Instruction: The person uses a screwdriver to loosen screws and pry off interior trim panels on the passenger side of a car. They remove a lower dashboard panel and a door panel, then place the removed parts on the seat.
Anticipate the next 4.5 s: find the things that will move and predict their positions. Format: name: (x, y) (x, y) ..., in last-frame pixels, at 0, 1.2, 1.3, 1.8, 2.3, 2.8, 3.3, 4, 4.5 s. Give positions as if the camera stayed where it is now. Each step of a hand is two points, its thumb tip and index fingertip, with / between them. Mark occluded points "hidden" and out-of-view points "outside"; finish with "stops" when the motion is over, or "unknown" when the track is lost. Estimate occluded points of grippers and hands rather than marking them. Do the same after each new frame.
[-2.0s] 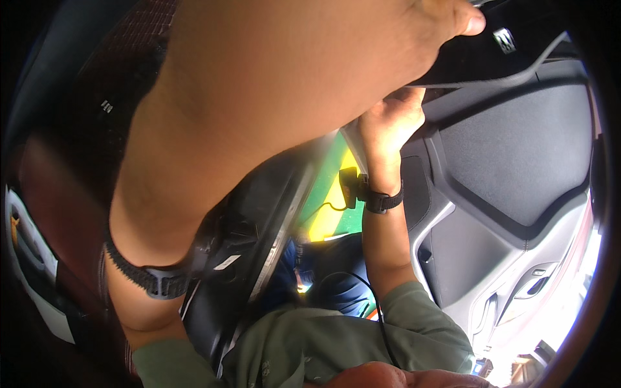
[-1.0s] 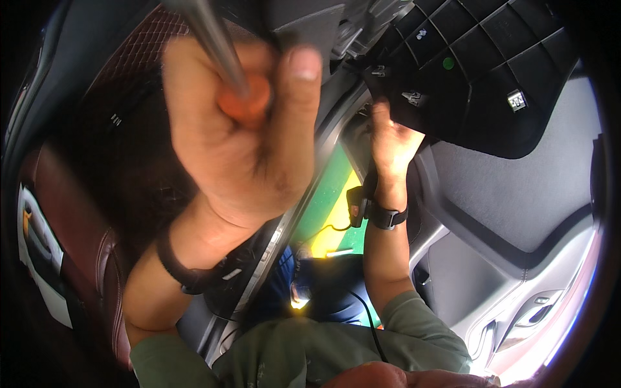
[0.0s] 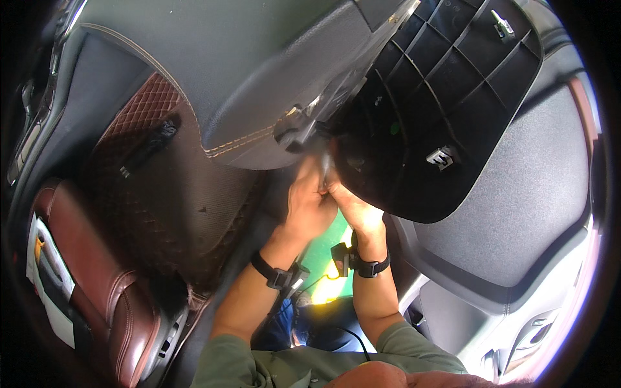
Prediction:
orange and black socket screwdriver: (323, 177) hidden hidden hidden (305, 196) (270, 157) (262, 155) (201, 188) (112, 235)
dark plastic trim panel: (439, 109) (453, 159) (460, 165) (465, 180) (424, 131) (398, 106) (383, 86) (342, 93) (342, 93)
left hand: (333, 188)/(333, 151) (353, 176)/(344, 146) (354, 180)/(347, 154) (353, 179)/(343, 171) (315, 192)/(308, 192) (340, 164)/(244, 121) (331, 148)/(257, 122) (239, 173)/(211, 148) (92, 185)/(111, 169)
right hand: (325, 175)/(335, 148) (321, 174)/(328, 156) (323, 174)/(330, 160) (321, 171)/(327, 163) (312, 171)/(324, 159) (327, 165)/(334, 150) (453, 138)/(452, 117) (450, 94)/(435, 115) (396, 132)/(389, 149)

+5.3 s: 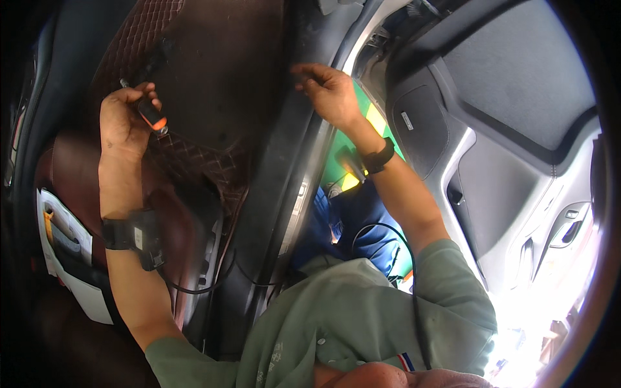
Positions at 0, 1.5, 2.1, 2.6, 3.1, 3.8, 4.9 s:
orange and black socket screwdriver: (145, 108) hidden hidden hidden hidden (159, 9) (133, 20)
left hand: (139, 90)/(151, 82) (168, 97)/(167, 83) (168, 85)/(175, 69) (166, 93)/(163, 81) (188, 77)/(188, 67) (166, 3)/(166, 11) (138, 31)/(136, 36)
right hand: (306, 81)/(292, 70) (171, 30)/(166, 32) (175, 21)/(166, 27) (176, 15)/(160, 22) (199, 14)/(186, 24) outside outside

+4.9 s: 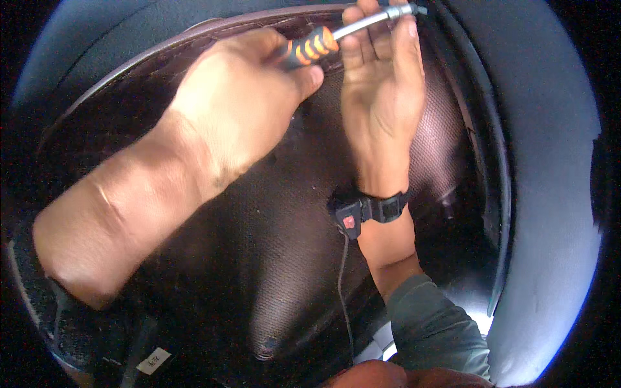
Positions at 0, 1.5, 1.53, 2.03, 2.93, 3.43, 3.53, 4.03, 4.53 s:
orange and black socket screwdriver: (325, 40) (362, 121) (367, 124) (365, 125) (374, 105) (373, 57) (376, 57) (382, 70) (371, 50)
small dark screw: (420, 11) hidden hidden (420, 107) (434, 63) (427, 5) (433, 11) (439, 29) outside
left hand: (307, 75)/(288, 72) (347, 144)/(347, 129) (348, 143)/(347, 128) (344, 128)/(340, 114) (363, 121)/(361, 115) (357, 85)/(341, 64) (358, 82)/(343, 61) (360, 90)/(354, 74) (350, 70)/(342, 54)
right hand: (424, 18)/outside (388, 105)/(377, 96) (387, 107)/(379, 96) (422, 114)/(417, 99) (434, 80)/(416, 58) (437, 19)/(417, 5) (440, 23)/(421, 8) (447, 39)/(429, 20) (433, 15)/outside

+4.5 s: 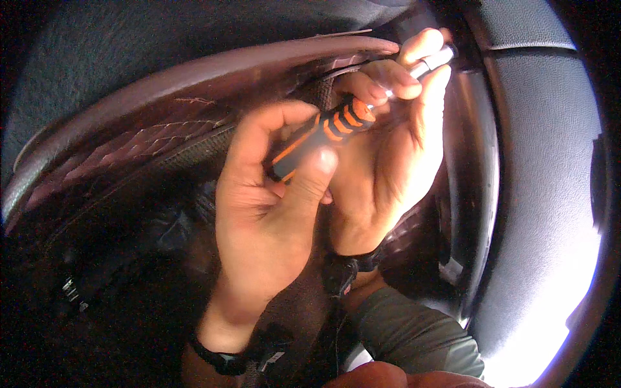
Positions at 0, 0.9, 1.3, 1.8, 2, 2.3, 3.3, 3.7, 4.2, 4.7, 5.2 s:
orange and black socket screwdriver: (357, 112) (365, 117) (364, 121) (361, 125) (361, 128) (362, 128) (362, 147) (316, 119) (344, 80) outside hidden
small dark screw: (453, 49) (461, 50) (455, 53) (449, 68) (441, 76) (443, 73) (458, 67) (458, 22) (468, 15) hidden hidden
left hand: (329, 147)/(311, 111) (335, 159)/(312, 130) (338, 160)/(313, 130) (335, 156)/(316, 131) (341, 157)/(320, 132) (341, 160)/(319, 135) (341, 186)/(316, 150) (256, 198)/(175, 143) (219, 219)/(149, 113) (143, 116)/(66, 40) unknown
right hand: (455, 78)/(427, 33) (456, 79)/(436, 40) (457, 78)/(443, 41) (442, 89)/(430, 62) (440, 94)/(429, 70) (445, 94)/(432, 66) (459, 89)/(426, 49) (468, 65)/(429, 1) (478, 53)/outside outside unknown

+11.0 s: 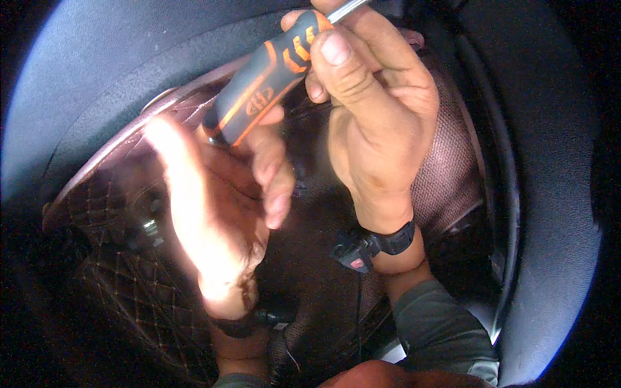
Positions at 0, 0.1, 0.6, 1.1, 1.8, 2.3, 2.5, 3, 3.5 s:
orange and black socket screwdriver: (310, 33) (319, 39) (327, 53) (323, 43) (217, 38) (349, 92) (319, 79) (317, 64) (330, 72)
left hand: (149, 122)/(273, 99) (202, 113)/(262, 99) (287, 137)/(247, 98) (282, 114)/(253, 101) (186, 100)/(149, 83) (315, 139)/(293, 117) (253, 119)/(306, 118) (238, 124)/(274, 98) (263, 122)/(280, 113)
right hand: (317, 38)/(309, 16) (326, 40)/(313, 19) (370, 48)/(338, 26) (378, 16)/(334, 0) (289, 46)/(285, 17) (373, 91)/(354, 58) (386, 75)/(355, 31) (333, 51)/(316, 21) (331, 58)/(318, 23)

